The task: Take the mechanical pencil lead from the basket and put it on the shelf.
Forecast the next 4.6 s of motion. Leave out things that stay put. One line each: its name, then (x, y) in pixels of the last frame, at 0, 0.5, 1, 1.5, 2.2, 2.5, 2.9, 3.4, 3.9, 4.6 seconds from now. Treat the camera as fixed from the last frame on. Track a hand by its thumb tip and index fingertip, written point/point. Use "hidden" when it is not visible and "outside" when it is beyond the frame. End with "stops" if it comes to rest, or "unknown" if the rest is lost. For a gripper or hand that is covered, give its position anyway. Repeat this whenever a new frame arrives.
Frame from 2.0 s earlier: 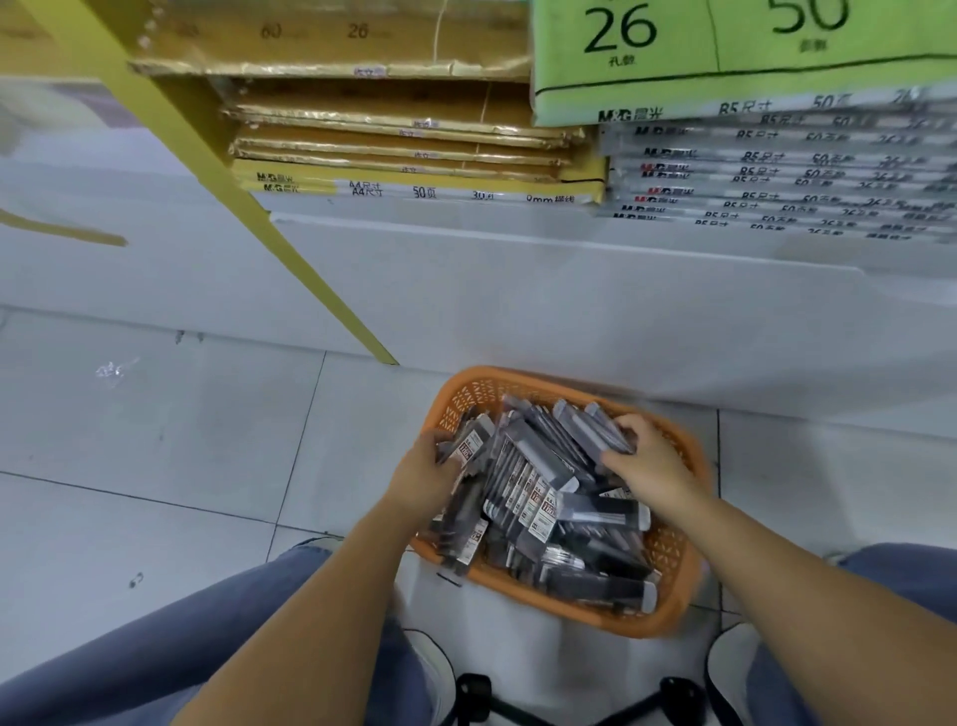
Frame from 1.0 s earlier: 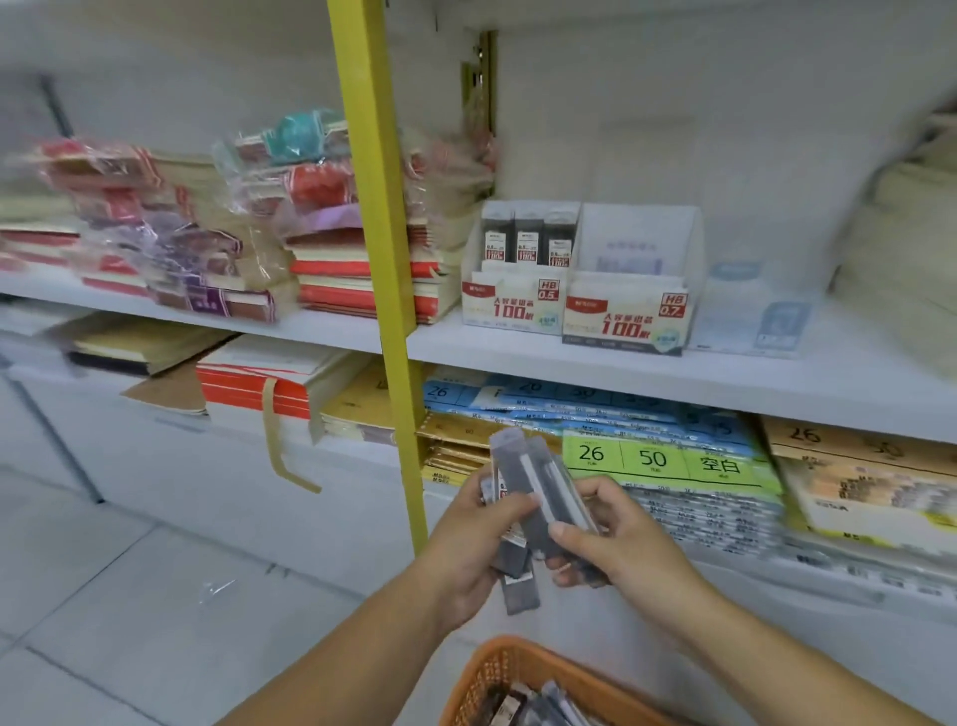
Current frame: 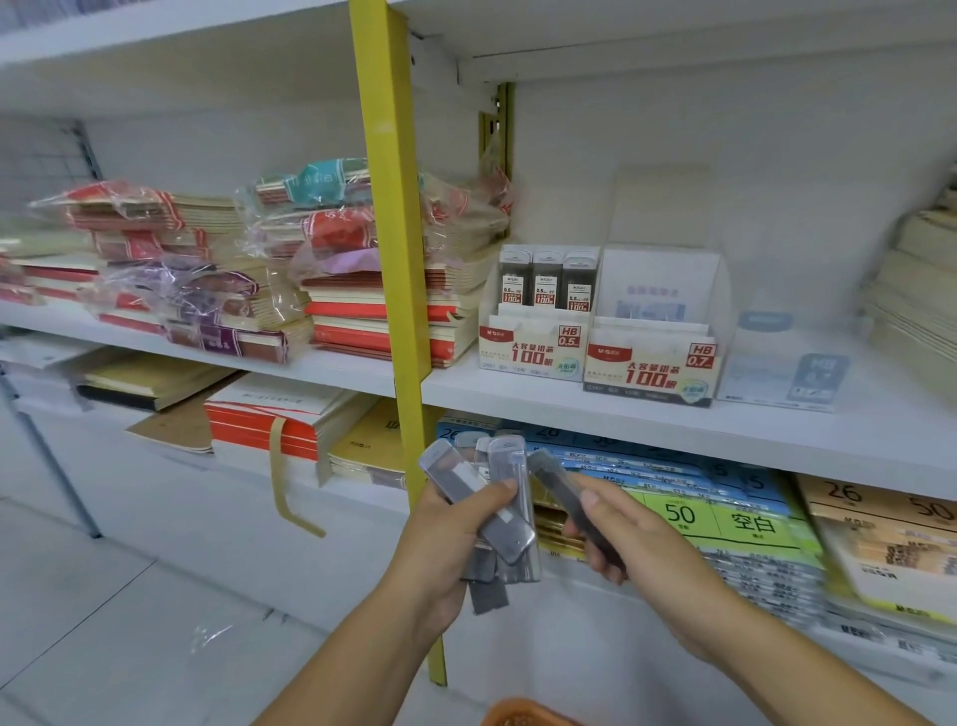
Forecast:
bunch of pencil lead cases: (486, 516) (480, 508) (467, 422) (501, 380) (506, 389) (485, 392) (473, 388) (499, 388) (500, 383) (515, 427)
grey-capped pencil lead case: (576, 509) (552, 504) (572, 313) (607, 280) (594, 264) (594, 264) (594, 264) (594, 264) hidden hidden
grey-capped pencil lead case: hidden hidden hidden hidden (541, 357) (570, 347) (581, 335) (639, 253) (617, 291) (607, 288)
grey-capped pencil lead case: hidden hidden hidden hidden hidden hidden hidden hidden (502, 378) (568, 402)
left hand: (512, 485)/(499, 469) (505, 472)/(494, 457) (489, 394)/(478, 376) (519, 351)/(499, 327) (543, 361)/(529, 332) (531, 368)/(507, 339) (509, 362)/(492, 338) (541, 365)/(516, 338) (540, 371)/(508, 332) (576, 400)/(558, 389)
right hand: (577, 494)/(553, 475) (544, 536)/(560, 419) (577, 322)/(604, 248) (617, 261)/(612, 236) (536, 342)/(530, 324) (570, 306)/(567, 299) (601, 329)/(595, 290) (639, 232)/(637, 199) (615, 260)/(611, 239) (594, 357)/(582, 344)

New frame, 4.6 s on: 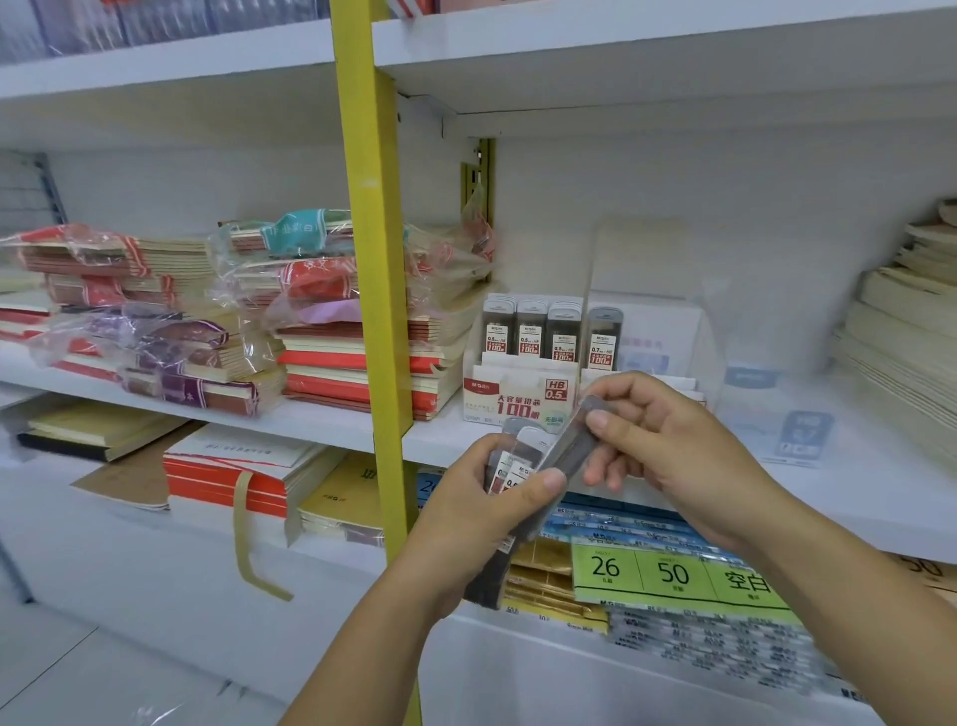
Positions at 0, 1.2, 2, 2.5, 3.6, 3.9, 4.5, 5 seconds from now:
bunch of pencil lead cases: (505, 494) (482, 447) (509, 476) (496, 492) (421, 433) (433, 466) hidden hidden
grey-capped pencil lead case: (559, 464) (624, 297) (594, 338) (594, 338) (594, 338) (594, 338) (594, 338) hidden
white-capped pencil lead case: hidden (483, 444) (511, 469) (579, 412) (482, 329) stops
grey-capped pencil lead case: hidden hidden hidden (495, 465) (426, 403) (454, 409) (604, 290) (600, 326)
left hand: (570, 467)/(549, 450) (534, 425)/(516, 421) (571, 478)/(544, 452) (504, 473)/(521, 444) (435, 412)/(437, 390) (461, 423)/(466, 404) (447, 415)/(452, 389) (464, 418)/(473, 400)
right hand: (586, 417)/(573, 403) (641, 271)/(630, 245) (519, 433)/(515, 401) (611, 371)/(616, 354) (486, 291)/(474, 283) (464, 367)/(452, 342) (619, 252)/(607, 228) (602, 302)/(588, 275)

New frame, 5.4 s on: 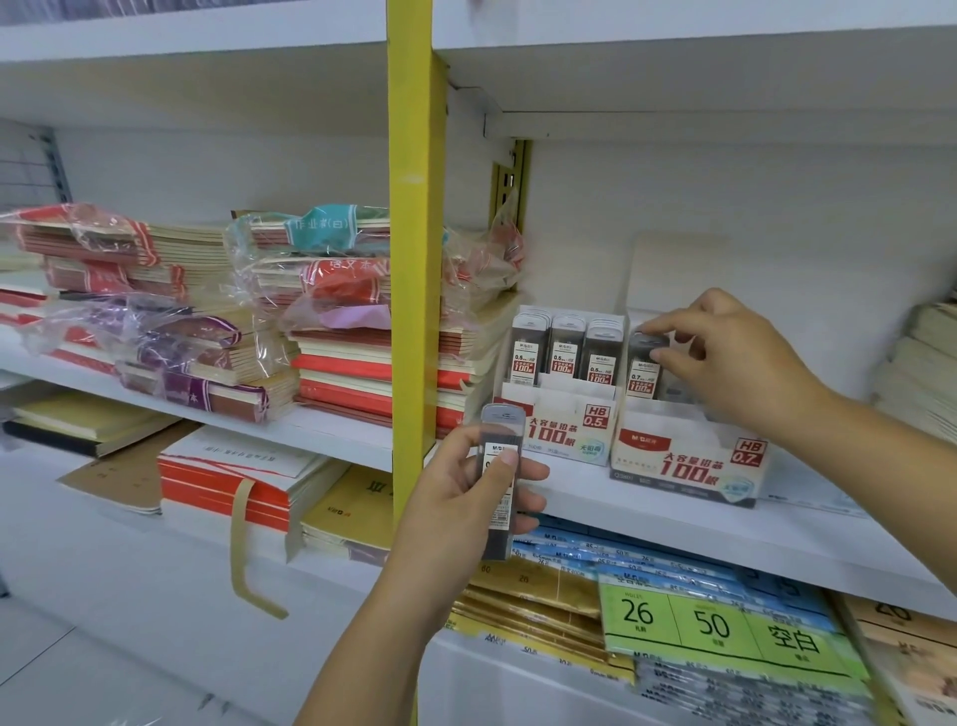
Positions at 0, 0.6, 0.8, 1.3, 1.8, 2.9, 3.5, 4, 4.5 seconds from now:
grey-capped pencil lead case: (499, 481) (542, 465) (549, 450) (712, 326) (687, 371) hidden hidden hidden hidden
left hand: (511, 448)/(520, 432) (548, 473)/(553, 456) (541, 468)/(548, 450) (650, 488)/(647, 409) (666, 500)/(655, 414) outside outside outside outside
right hand: (652, 346)/(639, 323) (555, 408)/(540, 398) (570, 399)/(557, 391) (724, 284)/(717, 275) (687, 334)/(678, 326) outside outside outside outside

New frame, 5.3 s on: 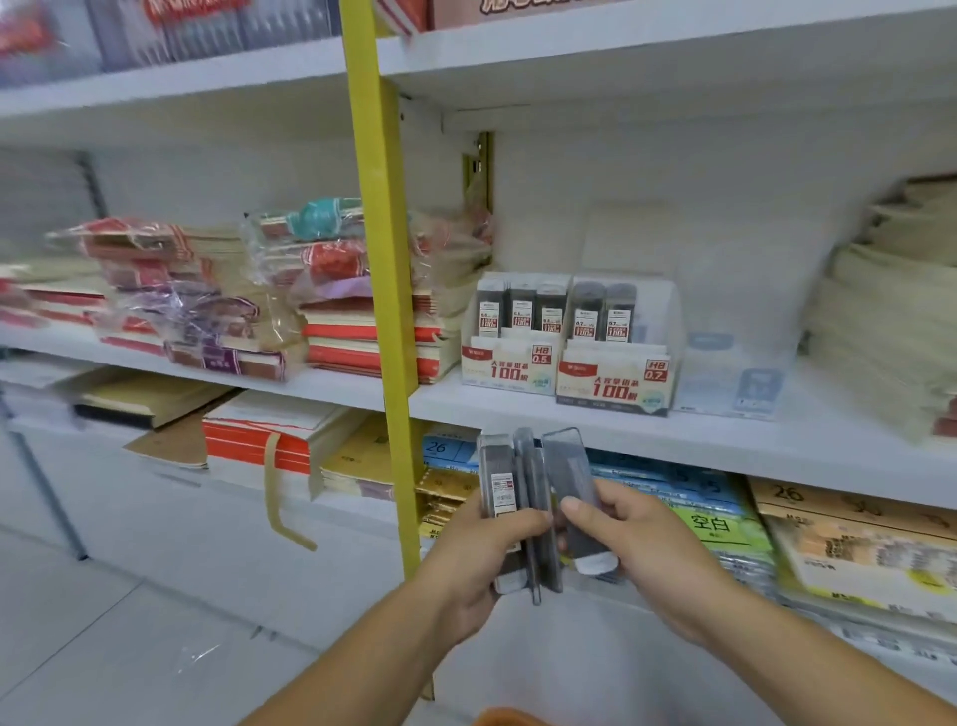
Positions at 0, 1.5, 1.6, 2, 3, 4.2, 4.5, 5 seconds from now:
bunch of pencil lead cases: (513, 509) (442, 392) (436, 393) (440, 386) (437, 402) (473, 387) (483, 386) (490, 394)
white-capped pencil lead case: (577, 501) (543, 269) (530, 264) (516, 314) stops
grey-capped pencil lead case: hidden hidden hidden hidden (470, 380) (622, 279) (612, 308) (590, 285)
left hand: (549, 522)/(545, 492) (473, 387)/(457, 369) (466, 387)/(450, 370) (470, 384)/(452, 367) (469, 402)/(459, 382) (508, 388)/(499, 373) (519, 386)/(513, 372) (519, 394)/(529, 379)
right hand: (562, 502)/(545, 496) (548, 252)/(561, 225) (528, 248)/(538, 224) (506, 295)/(506, 278) (493, 344)/(474, 335) (623, 262)/(621, 240) (607, 296)/(615, 276) (539, 322)/(523, 300)

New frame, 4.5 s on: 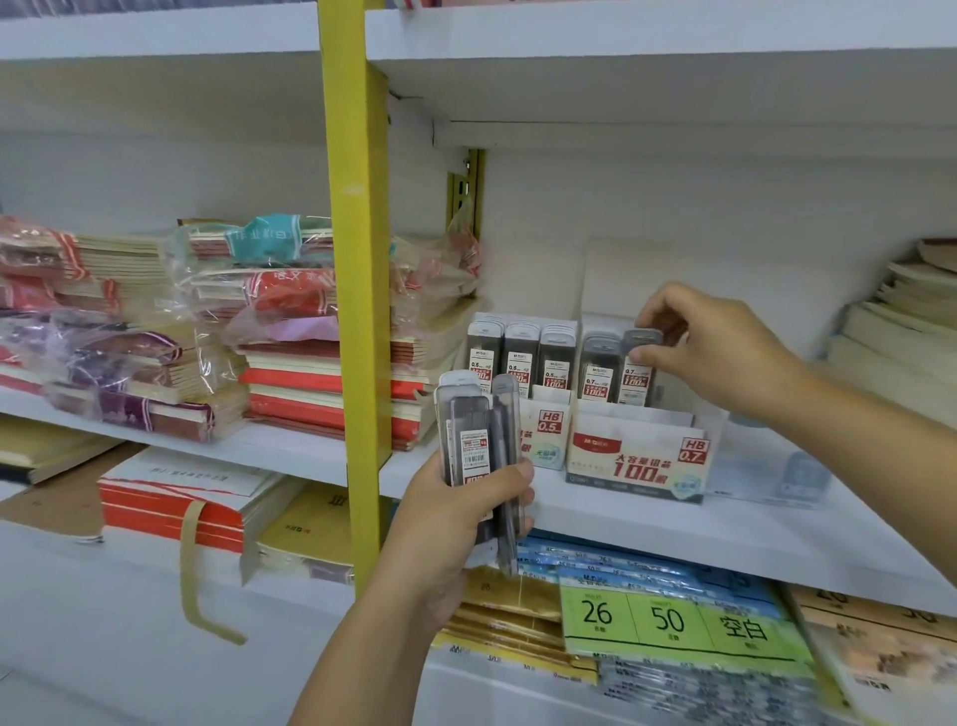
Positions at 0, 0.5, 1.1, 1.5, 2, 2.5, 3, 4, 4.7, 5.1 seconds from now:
bunch of pencil lead cases: (478, 461) (490, 479) (458, 492) (451, 489) (440, 476) (465, 467) (481, 473) (480, 493) (510, 476) (508, 479)
grey-capped pencil lead case: hidden hidden (526, 477) (531, 463) (531, 443) (656, 336) (638, 375) (653, 383) (653, 383) hidden
grey-capped pencil lead case: hidden hidden hidden hidden hidden hidden hidden (580, 509) (675, 335) (642, 354)
left hand: (531, 469)/(522, 451) (538, 491)/(547, 465) (505, 493)/(508, 468) (497, 491)/(501, 467) (492, 491)/(487, 458) (509, 463)/(511, 444) (527, 470)/(525, 442) (546, 508)/(528, 477) (562, 472)/(550, 451) (559, 477)/(546, 450)
right hand: (627, 352)/(638, 330) (565, 394)/(542, 363) (537, 418)/(525, 383) (540, 417)/(534, 392) (554, 408)/(549, 370) (665, 312)/(661, 273) (641, 350)/(638, 333) (627, 523)/(620, 497) (684, 326)/(692, 289) (646, 340)/(648, 304)

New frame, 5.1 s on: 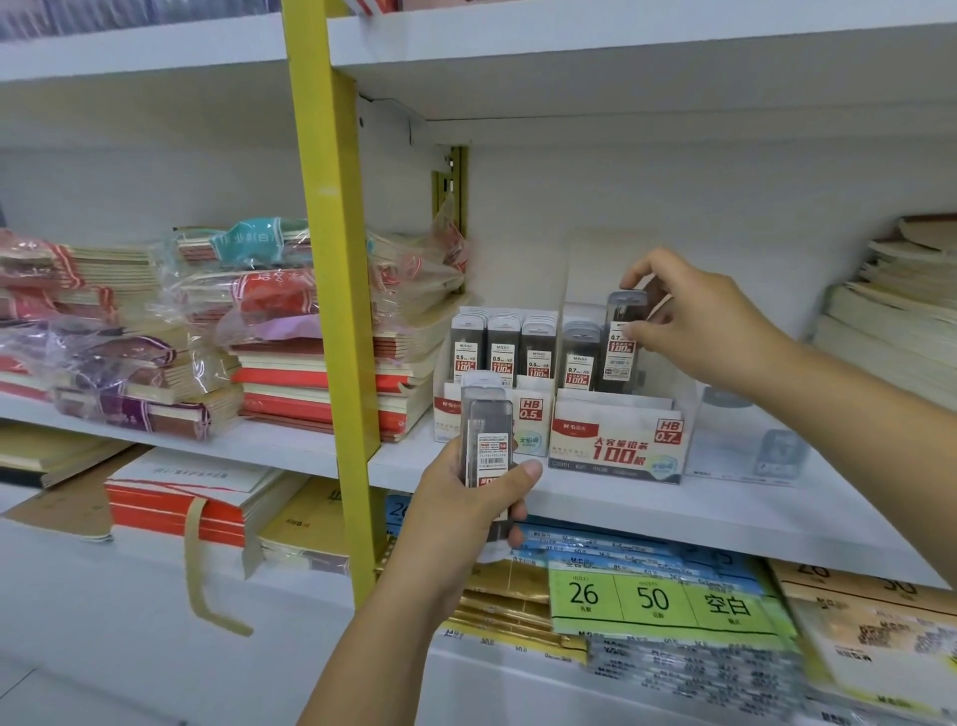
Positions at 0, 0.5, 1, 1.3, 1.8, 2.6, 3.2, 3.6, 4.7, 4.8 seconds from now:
bunch of pencil lead cases: (487, 464) (500, 469) (515, 487) (448, 464) (447, 453) (372, 436) (414, 448) (365, 437) (370, 431) (373, 431)
grey-capped pencil lead case: (622, 341) (616, 364) (617, 362) (617, 362) (617, 362) (617, 362) (617, 362) (617, 362) hidden hidden
white-capped pencil lead case: hidden hidden (561, 480) (553, 489) (540, 539) (459, 354) (444, 346) (444, 346) hidden hidden
white-capped pencil lead case: hidden hidden hidden hidden hidden (380, 439) (444, 455) (456, 460) (458, 340) (458, 351)
left hand: (536, 461)/(524, 435) (551, 477)/(538, 454) (570, 516)/(566, 487) (515, 481)/(498, 457) (489, 452)/(491, 444) (394, 428)/(397, 408) (457, 467)/(458, 444) (413, 469)/(421, 453) (379, 434)/(395, 411) (381, 433)/(395, 412)
right hand: (622, 326)/(621, 292) (627, 348)/(612, 333) (574, 441)/(591, 437) (586, 485)/(555, 460) (520, 531)/(493, 427) (454, 334)/(459, 313) (443, 411)/(432, 374) (486, 443)/(480, 438) (454, 322)/(449, 294) (450, 327)/(446, 311)

